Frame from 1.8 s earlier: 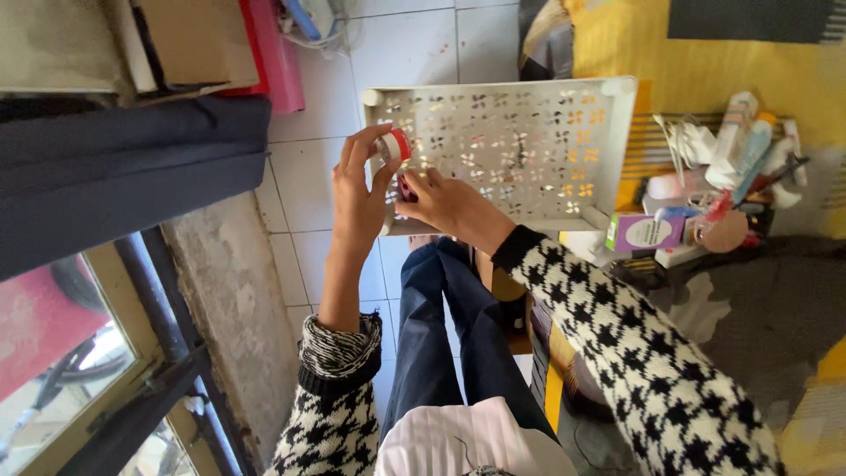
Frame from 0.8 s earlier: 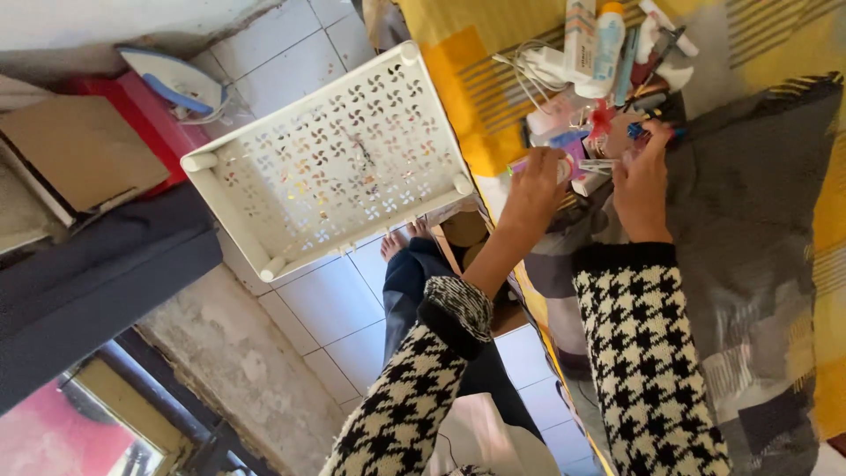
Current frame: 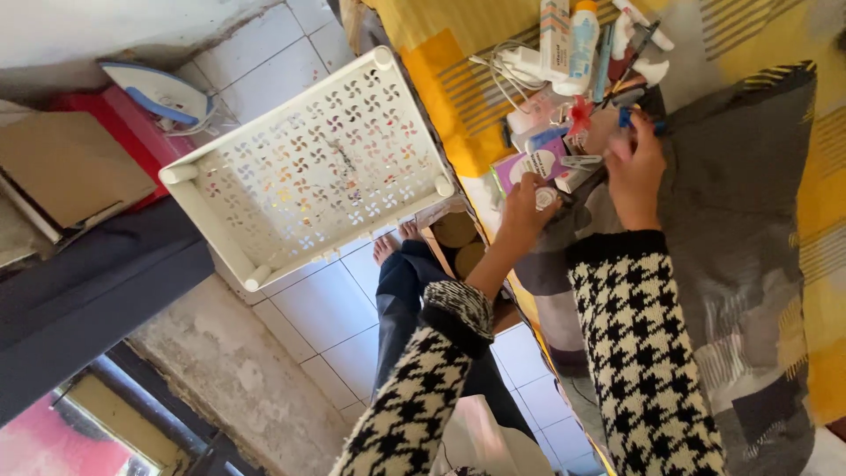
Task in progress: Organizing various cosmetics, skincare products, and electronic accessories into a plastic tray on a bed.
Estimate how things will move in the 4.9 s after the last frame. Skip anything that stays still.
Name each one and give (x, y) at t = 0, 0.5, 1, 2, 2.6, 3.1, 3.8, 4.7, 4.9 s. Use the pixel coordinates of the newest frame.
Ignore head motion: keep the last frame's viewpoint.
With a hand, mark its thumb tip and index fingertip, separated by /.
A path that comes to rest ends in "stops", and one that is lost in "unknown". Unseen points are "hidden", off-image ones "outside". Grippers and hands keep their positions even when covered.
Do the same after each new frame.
small white jar with red band: (545, 198) (558, 189) (578, 193) stops
blue clothespin: (625, 118) (628, 115) (617, 117) (597, 122) stops
purple sunscreen box: (531, 167) (531, 167) (546, 163) (364, 154) (352, 144) (343, 138) (353, 131) stops
white Vitacid box with stripes: (554, 33) (554, 33) (554, 33) (554, 33) (554, 33) (554, 33) (567, 27) (332, 122) (329, 121)
left hand: (558, 202)/(541, 180) (576, 195)/(557, 179) (551, 155)/(544, 129) (338, 166)/(326, 149) (331, 191)/(298, 155) (357, 169)/(312, 134) (539, 83)/(535, 34) (296, 165)/(278, 137) (293, 158)/(277, 135)
right hand: (611, 149)/(628, 116) (634, 135)/(644, 107) (604, 129)/(605, 116) (366, 196)/(327, 141) (375, 164)/(356, 137) (421, 137)/(412, 114) (584, 66)/(594, 26) (368, 125)/(341, 108) (365, 129)/(336, 107)

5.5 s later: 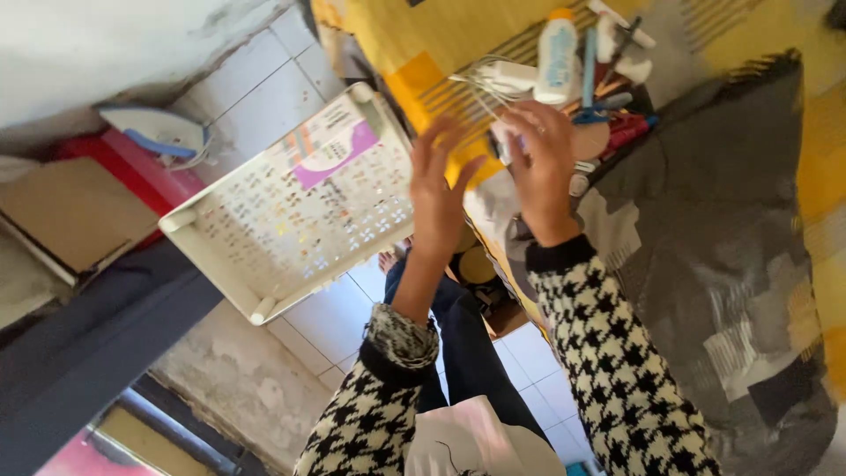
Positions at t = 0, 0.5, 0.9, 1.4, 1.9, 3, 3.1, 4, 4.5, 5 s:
white whitening cream box: hidden hidden hidden hidden (594, 136) (456, 158) (407, 171) (346, 198) (345, 195) (346, 181)
round pink compact: (590, 138) (590, 138) (595, 138) (564, 139) (549, 149) hidden hidden (550, 165) stops
pink hair clip: (551, 170) (551, 170) (541, 174) (528, 180) (516, 186) hidden hidden (529, 194) stops
left hand: (479, 161)/(463, 128) (568, 168)/(575, 136) (573, 156)/(590, 142) (562, 174)/(566, 153) (572, 203)/(562, 183) (427, 189)/(419, 162) (379, 210)/(366, 179) (320, 236)/(299, 217) (319, 235)/(301, 213) (318, 217)/(315, 217)
right hand: (510, 135)/(509, 114) (636, 133)/(642, 110) (636, 149)/(642, 131) (592, 154)/(601, 124) (603, 149)/(607, 152) (493, 170)/(486, 128) (439, 185)/(430, 143) (370, 192)/(365, 176) (367, 177)/(367, 178) (371, 179)/(367, 165)

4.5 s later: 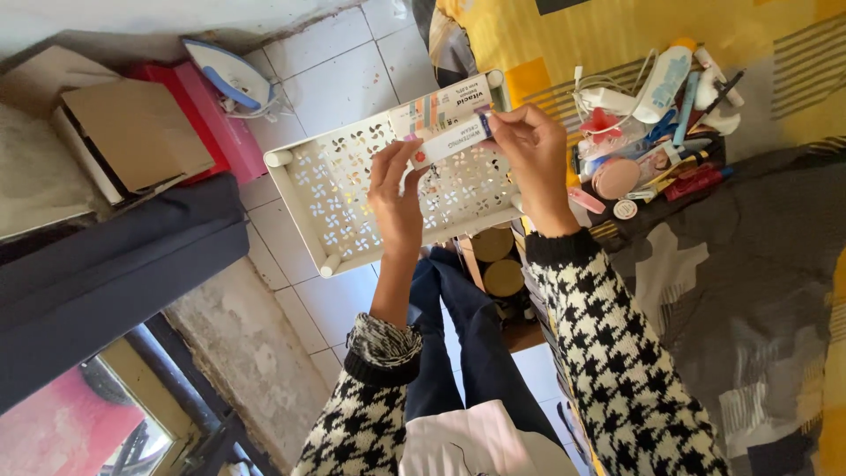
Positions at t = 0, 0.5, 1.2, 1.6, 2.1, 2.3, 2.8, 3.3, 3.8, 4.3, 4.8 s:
white whitening cream box: (449, 140) (450, 129) (453, 108) (461, 118) stops
white bottle with orange cap: (664, 82) (664, 82) (664, 82) (664, 82) (664, 82) (664, 82) (700, 57) (731, 79) (608, 141) (491, 169) (506, 159)
left hand: (419, 171)/(416, 141) (419, 155)/(420, 152) (426, 134)/(409, 106) (526, 167)/(511, 131) (689, 168)/(697, 144) (708, 156)/(714, 133) (752, 89)/(764, 47) (758, 91)/(786, 43) (603, 148)/(635, 112) (521, 184)/(509, 135) (490, 173)/(498, 135)
right hand: (494, 119)/(492, 122) (489, 126)/(491, 111) (488, 111)/(498, 95) (564, 143)/(580, 123) (735, 175)/(747, 163) (758, 179)/(769, 165) (768, 122)/(782, 109) (748, 116)/(785, 93) (604, 156)/(628, 120) (506, 180)/(535, 129) (520, 171)/(532, 131)

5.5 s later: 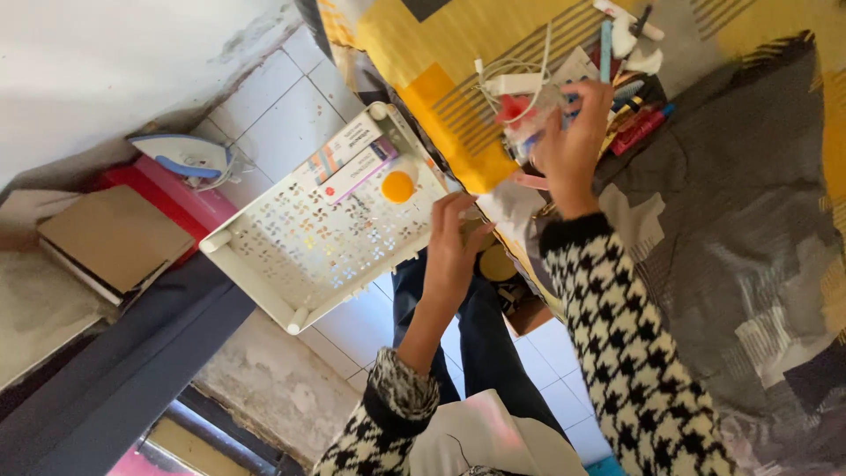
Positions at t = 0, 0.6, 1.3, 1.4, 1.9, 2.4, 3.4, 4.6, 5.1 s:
light blue cosmetic pen: (605, 50) (605, 50) (606, 68) (601, 67) (536, 102) (546, 92) (537, 124) (390, 245) (359, 256)
rose gold cosmetic pencils: (619, 75) (619, 75) (619, 75) (619, 75) (608, 92) (615, 89) (542, 120) hidden (378, 267)
black makeup pencil: (635, 42) (635, 42) (635, 42) (635, 42) (635, 42) (612, 53) (564, 76) hidden (369, 262)
left hand: (491, 224)/(472, 198) (506, 80)/(471, 64) (589, 107)/(590, 82) (588, 103)/(586, 80) (574, 80)/(574, 73) (574, 90)/(577, 87) (567, 90)/(560, 84) (383, 263)/(381, 242) (347, 284)/(335, 255)
right hand: (556, 109)/(567, 91) (522, 92)/(538, 18) (611, 84)/(630, 90) (619, 87)/(632, 97) (616, 105)/(617, 97) (647, 66)/(653, 56) (579, 140)/(576, 142) (402, 257)/(383, 227) (386, 251)/(362, 234)

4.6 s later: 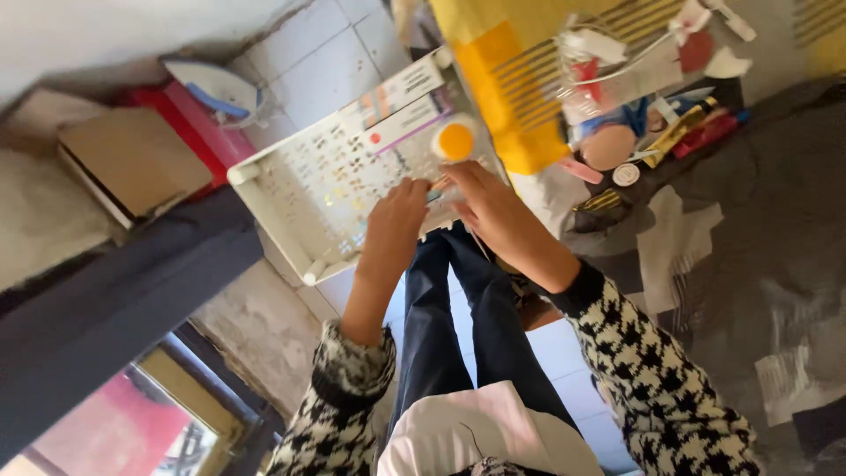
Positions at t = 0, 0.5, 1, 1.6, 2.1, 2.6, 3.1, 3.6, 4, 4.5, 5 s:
round pink compact: (607, 145) (607, 145) (607, 145) (611, 137) (598, 143) (488, 218) (303, 203) (280, 198) (279, 179) stops
light blue cosmetic pen: (434, 196) (394, 203) (430, 198) (402, 168) stops
rose gold cosmetic pencils: hidden (407, 220) (438, 213) (424, 174) stops
black makeup pencil: hidden (402, 211) (431, 207) (405, 174) stops
left hand: (426, 212)/(428, 188) (382, 228)/(376, 194) (410, 223)/(410, 200) (576, 190)/(578, 153) (601, 148)/(586, 113) (471, 229)/(461, 198) (292, 243)/(262, 222) (303, 242)/(284, 222) (432, 227)/(422, 197) (611, 155)/(616, 123) (634, 136)/(631, 98)
right hand: (454, 206)/(442, 167) (434, 197)/(412, 175) (468, 192)/(457, 180) (636, 116)/(651, 96) (618, 126)/(631, 112) (506, 218)/(506, 195) (304, 207)/(305, 190) (290, 203)/(274, 175) (448, 215)/(436, 190) (686, 108)/(689, 97) (669, 112)/(690, 95)

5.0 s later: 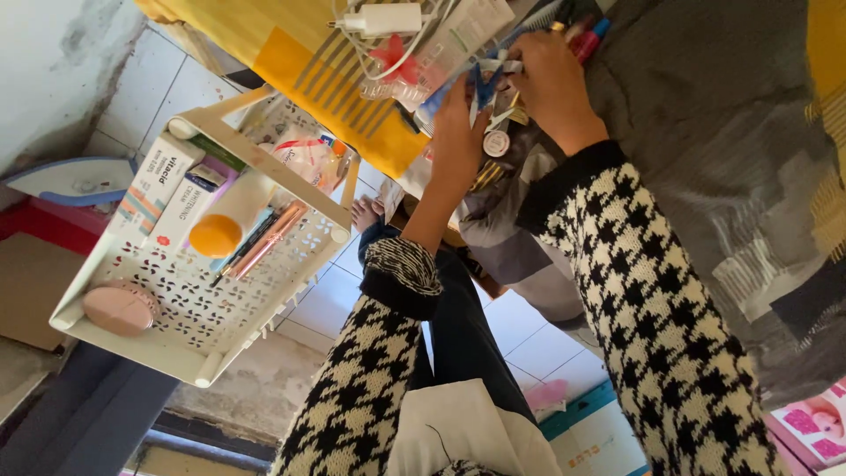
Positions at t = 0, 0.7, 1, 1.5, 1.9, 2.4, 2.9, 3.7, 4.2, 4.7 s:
pink tube with blue cap: (588, 41) (588, 41) (556, 36) (492, 28) (456, 60) (396, 91) (419, 117) (339, 221) (344, 242) (347, 235)
pale sachet with white cap: (500, 69) (438, 71) (405, 49) (411, 62) (424, 100) (403, 98) (405, 138) (274, 306) (237, 321) (228, 309)
beige concealer tube: hidden (539, 17) (439, 27) (469, 36) (469, 36) (482, 10) outside hidden hidden hidden
gold tube with black cap: hidden (509, 49) hidden hidden hidden hidden hidden (409, 128) stops
left hand: (487, 109)/(466, 72) (447, 93)/(426, 79) (414, 62)/(384, 50) (406, 63)/(403, 67) (412, 72)/(402, 76) (406, 65)/(405, 57) (413, 116)/(403, 123) (234, 322)/(232, 288) (218, 329)/(213, 310) (219, 323)/(224, 308)
right hand: (510, 72)/(521, 49) (493, 68)/(545, 7) (444, 68)/(447, 26) (498, 45)/outside (479, 82)/(483, 39) (459, 28)/(472, 25) (538, 40)/(532, 31) (314, 270)/(321, 257) (295, 277)/(277, 277) (306, 280)/(297, 275)

